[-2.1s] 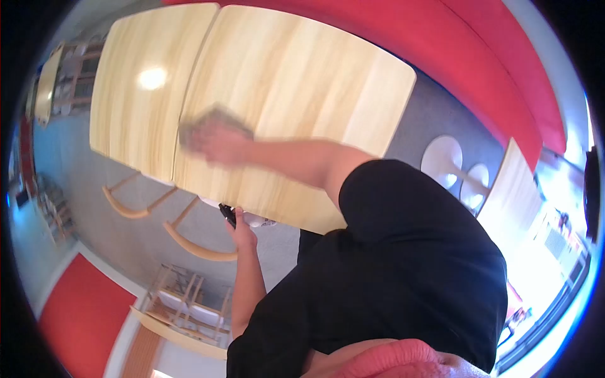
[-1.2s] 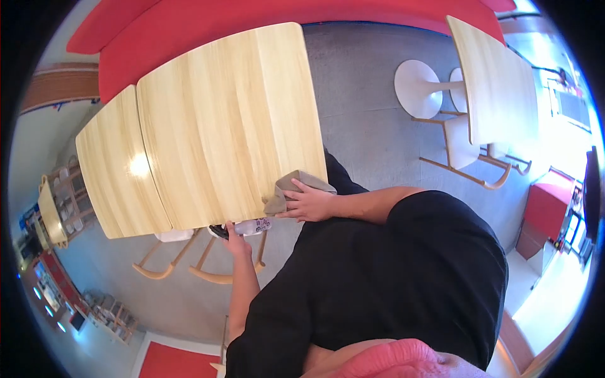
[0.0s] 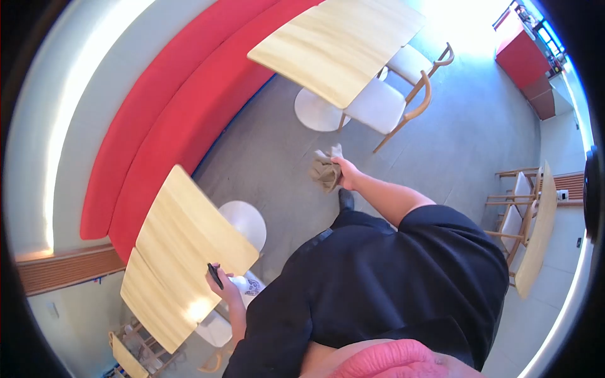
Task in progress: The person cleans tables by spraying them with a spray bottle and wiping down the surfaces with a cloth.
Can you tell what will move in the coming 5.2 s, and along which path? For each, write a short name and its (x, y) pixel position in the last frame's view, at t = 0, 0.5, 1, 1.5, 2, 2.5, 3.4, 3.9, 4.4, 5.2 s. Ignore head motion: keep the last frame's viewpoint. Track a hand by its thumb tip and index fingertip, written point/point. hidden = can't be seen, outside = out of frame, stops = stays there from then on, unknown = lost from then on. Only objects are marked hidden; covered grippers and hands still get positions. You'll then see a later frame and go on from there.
gray-brown cleaning cloth: (326, 169) (389, 144) (393, 118) (379, 63) (368, 44) (321, 78) (373, 40) (285, 62) (338, 23) (309, 28)
white patterned spray bottle with black trigger: (239, 283) (318, 124) (350, 76) (287, 64) (302, 102) (295, 96) (298, 102) (293, 129) (296, 138) (301, 154)
left hand: (219, 270)/(215, 264) (320, 91)/(321, 96) (355, 50)/(353, 55) (286, 42)/(287, 47) (284, 87)/(282, 90) (288, 85)/(282, 89) (295, 94)/(287, 97) (287, 121)/(278, 123) (289, 132)/(278, 137) (292, 151)/(282, 157)
right hand: (331, 157)/(324, 161) (391, 143)/(389, 137) (395, 115)/(398, 114) (389, 56)/(383, 59) (362, 45)/(363, 36) (315, 86)/(303, 79) (366, 41)/(367, 33) (282, 69)/(274, 63) (331, 23)/(331, 16) (299, 29)/(299, 22)

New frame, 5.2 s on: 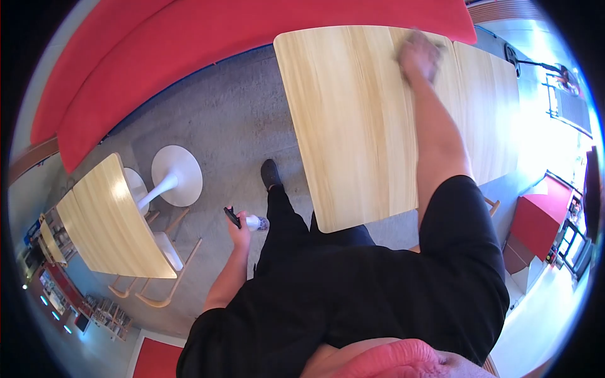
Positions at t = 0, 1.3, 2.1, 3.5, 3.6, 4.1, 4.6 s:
gray-brown cleaning cloth: (419, 55) (356, 117) (415, 202) (400, 310) (403, 311) (454, 292) (491, 272)
white patterned spray bottle with black trigger: (251, 222) (268, 227) (253, 229) (451, 260) (459, 252) (484, 224) (501, 220)
left hand: (243, 212)/(229, 206) (265, 215)/(247, 200) (254, 219)/(242, 203) (477, 254)/(477, 246) (485, 245)/(483, 236) (506, 209)/(500, 210) (517, 206)/(514, 206)
right hand: (405, 42)/(417, 31) (344, 134)/(334, 114) (401, 199)/(422, 190) (405, 313)/(405, 308) (408, 312)/(407, 309) (444, 304)/(443, 301) (494, 272)/(495, 269)

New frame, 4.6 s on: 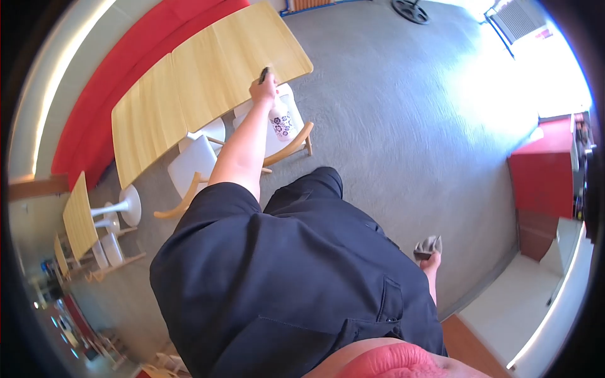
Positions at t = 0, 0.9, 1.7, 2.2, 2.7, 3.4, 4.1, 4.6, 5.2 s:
gray-brown cleaning cloth: (427, 248) (429, 75) (274, 80) (244, 11) (251, 29) (262, 66) (229, 53) (214, 27) (217, 106)
white patterned spray bottle with black trigger: (278, 113) (295, 98) (303, 103) (291, 83) (277, 83) (278, 89) (267, 87) (266, 88) (271, 90)
left hand: (270, 74)/(274, 81) (262, 81)/(268, 85) (275, 107)/(278, 113) (281, 78)/(276, 87) (268, 78)/(265, 90) (269, 84)/(265, 97) (264, 78)/(259, 89) (265, 80)/(257, 92) (268, 82)/(261, 96)
right hand: (436, 246)/(436, 238) (432, 71)/(424, 69) (296, 85)/(280, 88) (243, 13)/(238, 9) (262, 29)/(249, 31) (272, 64)/(263, 70) (237, 54)/(225, 59) (219, 32)/(207, 30) (224, 106)/(214, 116)

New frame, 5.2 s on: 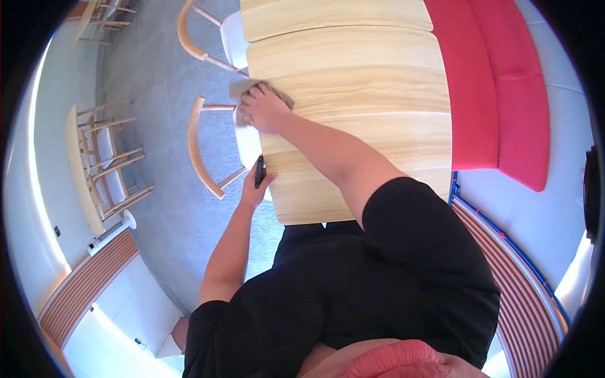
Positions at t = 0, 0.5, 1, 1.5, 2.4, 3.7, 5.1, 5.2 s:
gray-brown cleaning cloth: (257, 99) (403, 103) (268, 51) (420, 58) (273, 200) (141, 200) (64, 146) (66, 143)
white patterned spray bottle with black trigger: (262, 176) (262, 175) (263, 176) (263, 188) (270, 322) (132, 270) (80, 215) (81, 211)
left hand: (275, 175)/(266, 158) (274, 173)/(263, 155) (275, 174)/(261, 157) (274, 188)/(259, 172) (270, 317)/(261, 312) (123, 269)/(121, 267) (76, 213)/(79, 212) (77, 209)/(81, 209)
right hand: (248, 113)/(243, 95) (383, 114)/(398, 95) (254, 60)/(246, 44) (417, 67)/(429, 53) (268, 212)/(266, 200) (135, 198)/(139, 191) (61, 146)/(62, 141) (64, 143)/(64, 139)

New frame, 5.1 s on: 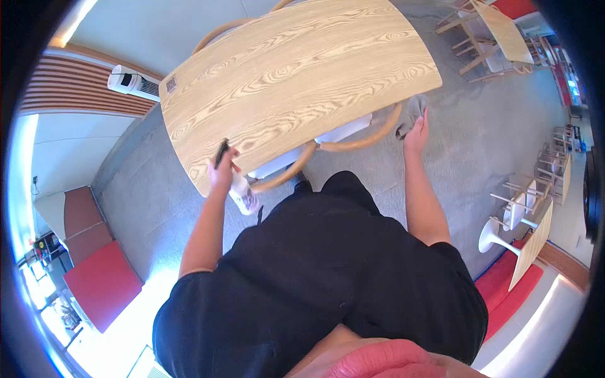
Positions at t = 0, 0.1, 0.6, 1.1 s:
gray-brown cleaning cloth: (412, 113) (401, 85) (289, 39) (399, 41)
white patterned spray bottle with black trigger: (239, 187) (248, 182) (257, 202) (277, 200)
left hand: (231, 149)/(235, 156) (242, 150)/(244, 157) (227, 182)/(231, 182) (247, 184)/(248, 186)
right hand: (421, 117)/(424, 108) (405, 85)/(409, 76) (280, 56)/(278, 39) (396, 46)/(399, 35)

